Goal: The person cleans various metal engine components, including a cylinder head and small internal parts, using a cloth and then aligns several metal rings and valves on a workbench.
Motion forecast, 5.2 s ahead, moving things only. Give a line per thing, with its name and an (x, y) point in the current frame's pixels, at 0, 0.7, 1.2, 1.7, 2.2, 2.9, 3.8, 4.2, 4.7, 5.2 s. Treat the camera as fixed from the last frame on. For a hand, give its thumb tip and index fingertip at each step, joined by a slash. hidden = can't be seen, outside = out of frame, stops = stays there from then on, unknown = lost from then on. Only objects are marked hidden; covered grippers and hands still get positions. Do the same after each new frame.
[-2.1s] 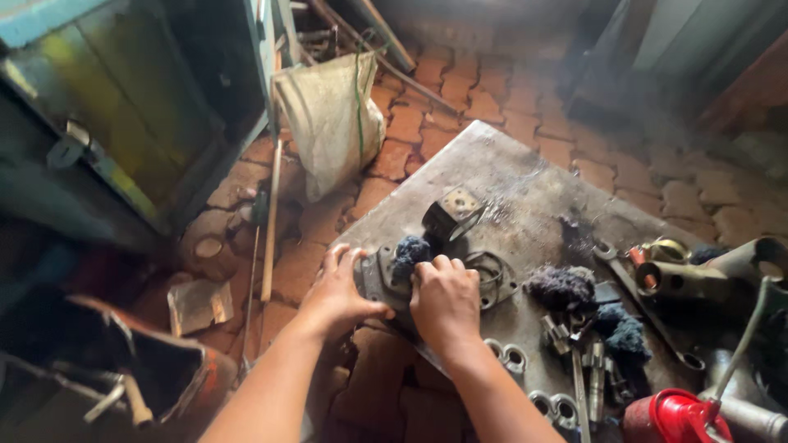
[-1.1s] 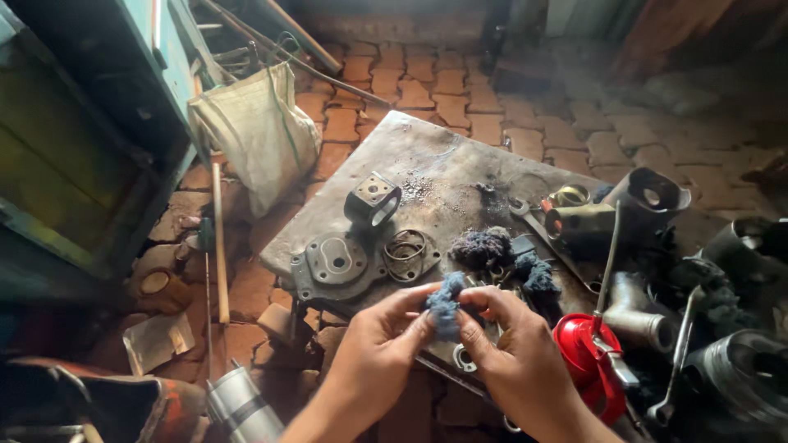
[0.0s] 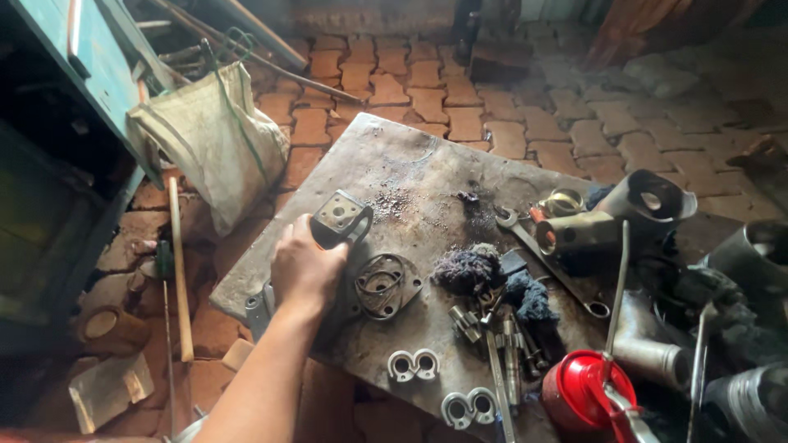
blue cleaning rag: hidden hidden (494, 394) outside outside outside (478, 430) (261, 388) (311, 374) (386, 392)
metal housing block with oval bore: (341, 221) (339, 256) (404, 364) (391, 299) (476, 279) (500, 291) (504, 300) stops
left hand: (345, 245)/(309, 218) (311, 286)/(329, 281) outside/(370, 403) (384, 368)/(384, 312) (467, 321)/(480, 287) (503, 345)/(517, 304) (440, 420)/(457, 375) (207, 342)/(238, 347) (349, 367)/(331, 351) (404, 407)/(374, 354)
right hand: (421, 418)/(413, 392) (402, 410)/(398, 382) (493, 427)/(482, 383) outside outside outside outside/(484, 426) outside/(481, 422) (435, 440)/(444, 391) (433, 398)/(436, 338)

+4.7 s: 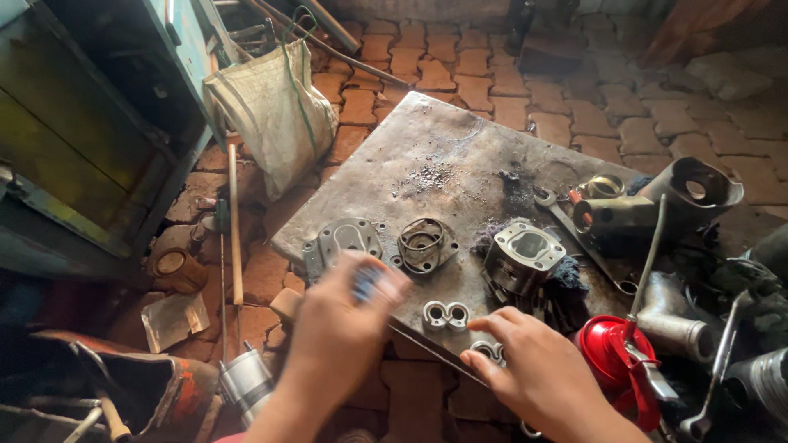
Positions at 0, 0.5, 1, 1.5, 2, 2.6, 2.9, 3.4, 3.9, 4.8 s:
blue cleaning rag: (366, 284) (417, 326) (421, 322) (416, 310) (408, 305) (403, 298) (381, 282) (325, 239) (321, 240) (371, 257)
figure-eight metal bushing pair: (446, 316) (446, 316) (445, 316) (446, 306) (438, 306) (431, 300) (402, 282) (346, 250) (345, 246) (405, 232)
left hand: (399, 279)/(381, 271) (433, 339)/(407, 296) (431, 333)/(423, 300) (433, 321)/(424, 302) (431, 316)/(419, 299) (428, 302)/(411, 298) (404, 278)/(382, 282) (351, 233)/(324, 244) (346, 233)/(329, 245) (408, 257)/(407, 219)
right hand: (461, 358)/(470, 325) (458, 334)/(463, 287) (457, 335)/(456, 304) (450, 328)/(455, 296) (443, 331)/(445, 298) (438, 323)/(454, 295) (410, 304)/(421, 287) (347, 260)/(352, 261) (346, 262)/(358, 257) (419, 266)/(426, 235)

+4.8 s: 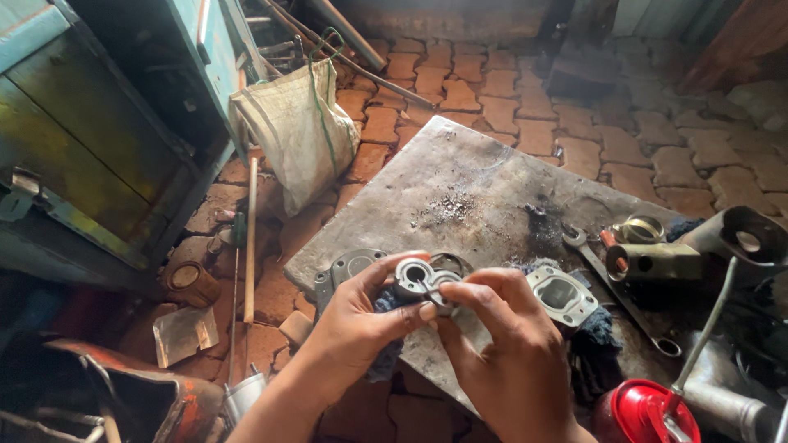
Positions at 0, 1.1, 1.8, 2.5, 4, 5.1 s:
blue cleaning rag: (387, 305) (345, 307) (321, 333) (344, 326) (491, 410) (494, 423)
figure-eight metal bushing pair: (427, 284) (356, 280) (332, 302) (357, 299) (511, 375) (516, 392)
thin black curved seal: hidden hidden hidden (395, 247) (515, 365) (516, 378)
left hand: (429, 312)/(428, 261) (399, 303)/(356, 262) (377, 322)/(324, 272) (396, 322)/(347, 269) (553, 421)/(502, 334) (538, 434)/(511, 337)
right hand: (441, 319)/(451, 288) (443, 291)/(453, 270) (408, 310)/(407, 294) (419, 261)/(419, 259) (518, 399)/(529, 358) (528, 406)/(518, 358)

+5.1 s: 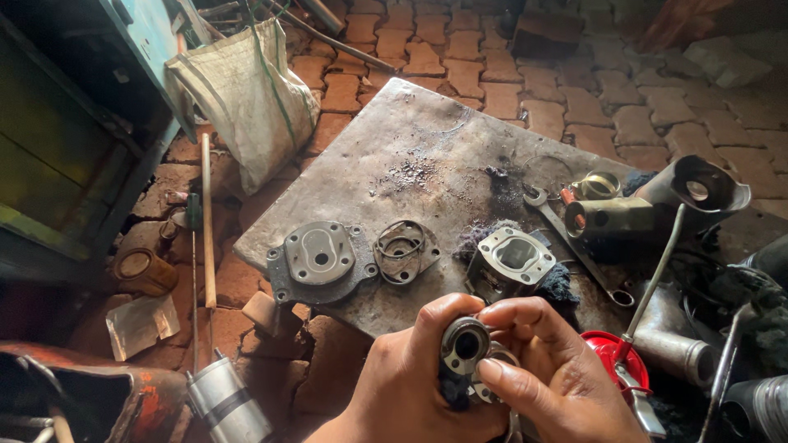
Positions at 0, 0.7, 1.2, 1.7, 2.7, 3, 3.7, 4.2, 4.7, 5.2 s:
left hand: (497, 396)/(471, 303) (496, 400)/(470, 299) (502, 399)/(471, 301) (502, 396)/(469, 300) (504, 390)/(467, 299) (503, 390)/(468, 302) (508, 387)/(478, 315) (506, 394)/(482, 316) (509, 390)/(475, 310) (509, 395)/(470, 309)
right hand: (489, 369)/(480, 323) (488, 379)/(479, 320) (498, 373)/(500, 336) (498, 376)/(505, 345) (503, 358)/(492, 332) (503, 350)/(488, 330) (477, 356)/(483, 328) (485, 343)/(490, 333) (482, 336)/(488, 329) (490, 336)/(482, 331)

